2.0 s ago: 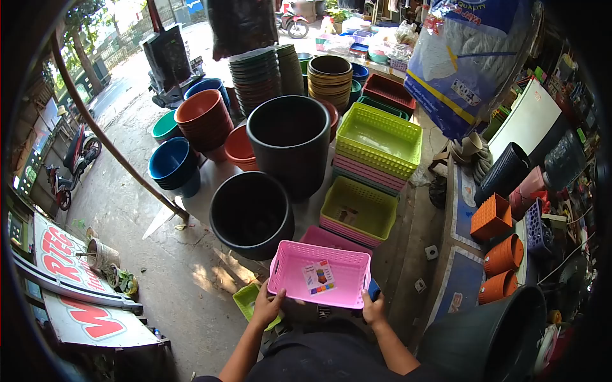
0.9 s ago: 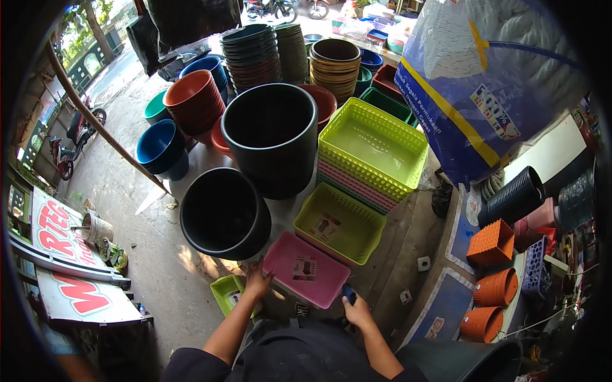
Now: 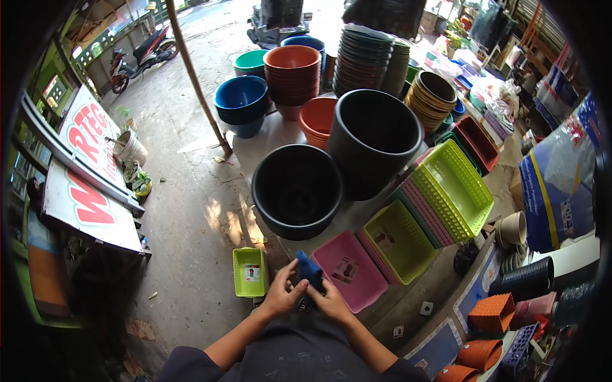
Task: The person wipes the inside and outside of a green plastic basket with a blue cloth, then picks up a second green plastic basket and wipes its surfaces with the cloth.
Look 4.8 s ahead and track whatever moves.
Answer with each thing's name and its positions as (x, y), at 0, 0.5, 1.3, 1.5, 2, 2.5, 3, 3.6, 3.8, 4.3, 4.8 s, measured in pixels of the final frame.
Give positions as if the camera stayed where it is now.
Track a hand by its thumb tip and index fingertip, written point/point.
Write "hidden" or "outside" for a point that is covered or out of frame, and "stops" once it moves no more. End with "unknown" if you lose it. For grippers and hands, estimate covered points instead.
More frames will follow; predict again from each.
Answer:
blue cloth: (308, 273) (244, 271) (214, 275) (218, 277) (249, 283) (250, 255) (249, 254) (258, 260) (266, 271) (248, 276) (250, 255)
green plastic basket: (250, 272) (250, 272) (250, 272) (250, 272) (250, 272) (249, 273) (253, 275) (244, 275) (240, 273) (278, 272) (284, 264)
left hand: (306, 282)/(296, 262) (224, 269)/(249, 264) (213, 282)/(227, 274) (216, 289)/(230, 284) (226, 291)/(230, 290) (249, 294)/(250, 299) (251, 294)/(249, 297) (217, 290)/(206, 273) (200, 284)/(195, 258) (223, 281)/(218, 247) (223, 283)/(213, 237)
right hand: (306, 288)/(308, 279) (244, 300)/(246, 275) (208, 305)/(216, 268) (211, 305)/(224, 271) (249, 282)/(252, 279) (253, 252)/(248, 244) (250, 251)/(250, 246) (261, 253)/(264, 247) (270, 264)/(276, 257) (255, 296)/(242, 273) (247, 278)/(231, 244)

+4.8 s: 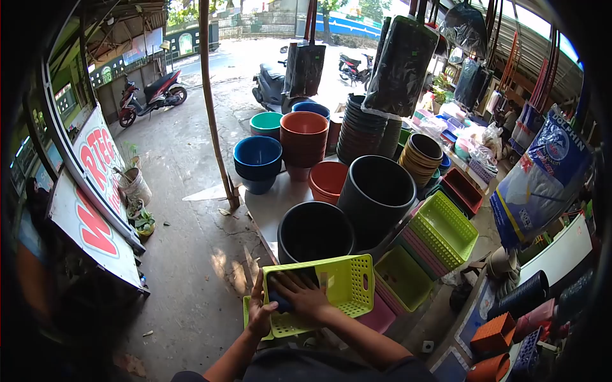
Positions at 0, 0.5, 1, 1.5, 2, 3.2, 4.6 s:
blue cloth: (291, 287) (286, 296) (312, 296) (254, 301) (255, 302) (277, 306) (229, 315)
green plastic basket: (319, 293) (312, 294) (295, 293) (289, 290) (271, 299) (240, 308) (246, 305)
left hand: (275, 306)/(262, 270) (268, 306)/(254, 271) (255, 308)/(238, 270) (246, 303)/(233, 279) (246, 309)/(226, 284) (212, 315)/(200, 290) (221, 314)/(215, 315)
right hand: (286, 308)/(274, 278) (295, 325)/(272, 298) (312, 308)/(319, 299) (247, 315)/(245, 318) (265, 285)/(249, 285) (269, 321)/(277, 319) (232, 340)/(217, 310)

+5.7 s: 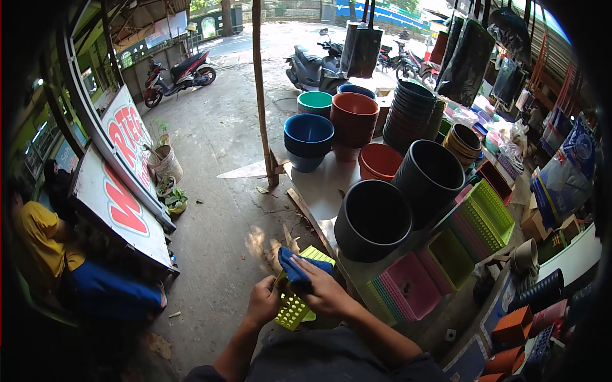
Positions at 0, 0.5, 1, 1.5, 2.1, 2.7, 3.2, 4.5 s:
blue cloth: (299, 269) (290, 282) (292, 292) (383, 256) (358, 250) (306, 306) (358, 283) (380, 301)
green plastic basket: (304, 286) (286, 261) (314, 250) (310, 264) (320, 299) (313, 289) (301, 286) (327, 302)
left hand: (285, 281)/(285, 289) (260, 254)/(274, 254) (259, 270)/(282, 262) (262, 283)/(280, 272) (263, 292)/(285, 292) (253, 289)/(279, 285) (252, 289)/(275, 283) (281, 313)/(277, 305)
right hand: (300, 293)/(291, 258) (282, 306)/(270, 283) (289, 315)/(286, 293) (367, 271)/(386, 241) (358, 267)/(351, 250) (315, 335)/(296, 309) (356, 295)/(365, 273) (370, 311)/(383, 295)

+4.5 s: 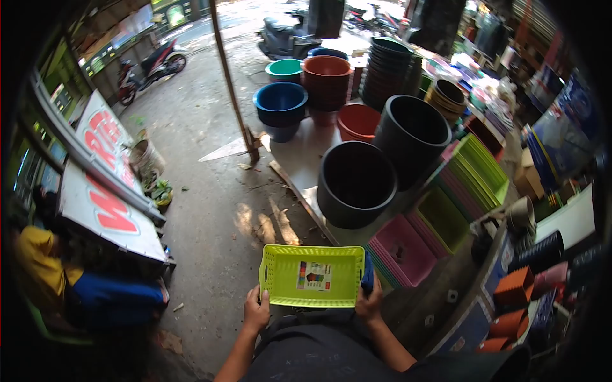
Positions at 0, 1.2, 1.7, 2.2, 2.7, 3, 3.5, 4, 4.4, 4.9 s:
blue cloth: (367, 272) (441, 274) (429, 275) (437, 273) (374, 278) (334, 274) (292, 256) (296, 256) (305, 257) (323, 275)
green plastic basket: (312, 276) (413, 247) (405, 251) (408, 248) (406, 242) stops
left hand: (265, 293)/(261, 285) (390, 244)/(387, 221) (381, 249)/(378, 229) (381, 251)/(374, 233) (295, 296)/(291, 293) (273, 316)/(272, 316) (293, 305)/(288, 307) (296, 291)/(297, 298) (293, 297)/(290, 299) (265, 293)/(258, 280)
right hand: (357, 283)/(369, 265) (436, 277)/(444, 268) (425, 283)/(432, 274) (433, 284)/(441, 270) (378, 289)/(374, 273) (335, 276)/(333, 271) (298, 256)/(295, 247) (296, 252)/(293, 247) (307, 250)/(305, 243) (332, 268)/(335, 258)

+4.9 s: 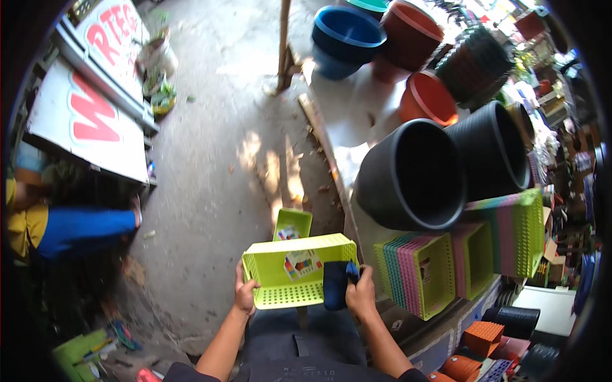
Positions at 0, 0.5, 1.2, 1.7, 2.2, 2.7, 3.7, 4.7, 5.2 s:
blue cloth: (338, 284) (465, 319) (440, 285) (422, 289) (404, 316) (376, 323) (420, 298) (408, 274) (376, 336)
green plastic basket: (300, 272) (375, 299) (432, 311) (436, 312) (438, 314) (425, 298) (402, 278) (389, 287) (404, 279)
left hand: (255, 282)/(249, 260) (330, 321)/(328, 268) (402, 350)/(395, 272) (397, 357)/(403, 285) (400, 358)/(406, 287) (393, 342)/(376, 268) (353, 297)/(337, 244) (364, 311)/(327, 244) (350, 296)/(340, 247)
right hand: (352, 279)/(361, 267) (454, 335)/(473, 310) (418, 303)/(454, 265) (405, 312)/(424, 275) (416, 338)/(408, 312) (359, 349)/(359, 311) (409, 326)/(406, 310) (398, 301)/(399, 288) (361, 358)/(355, 336)

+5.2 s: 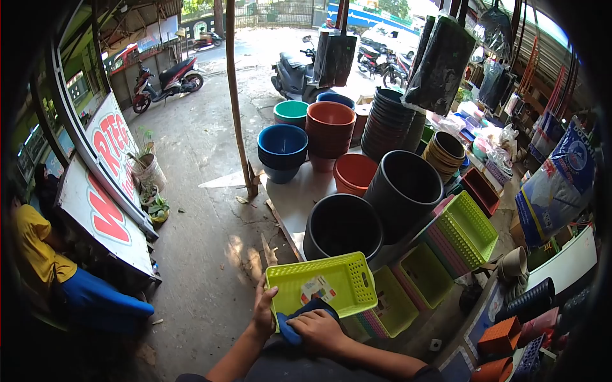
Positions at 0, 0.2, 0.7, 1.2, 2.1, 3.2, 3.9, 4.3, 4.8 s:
blue cloth: (304, 322) (311, 319) (310, 306) (276, 316) (264, 314) (271, 317) (343, 275) (335, 277) (294, 280)
green plastic basket: (320, 289) (312, 295) (290, 317) (306, 306) (280, 325) (278, 279) (269, 286) (272, 303) (271, 306)
left hand: (273, 291)/(270, 273) (288, 304)/(266, 276) (294, 328)/(279, 315) (249, 300)/(260, 304) (252, 315)/(258, 316) (222, 287)/(243, 280) (221, 301)/(237, 293) (212, 295)/(235, 296) (213, 300)/(238, 296)
right hand: (300, 340)/(289, 322) (304, 337)/(295, 323) (315, 321)/(308, 303) (276, 344)/(260, 315) (265, 334)/(254, 301) (255, 345)/(257, 318) (344, 278)/(340, 265) (333, 264)/(320, 270) (279, 305)/(284, 265)

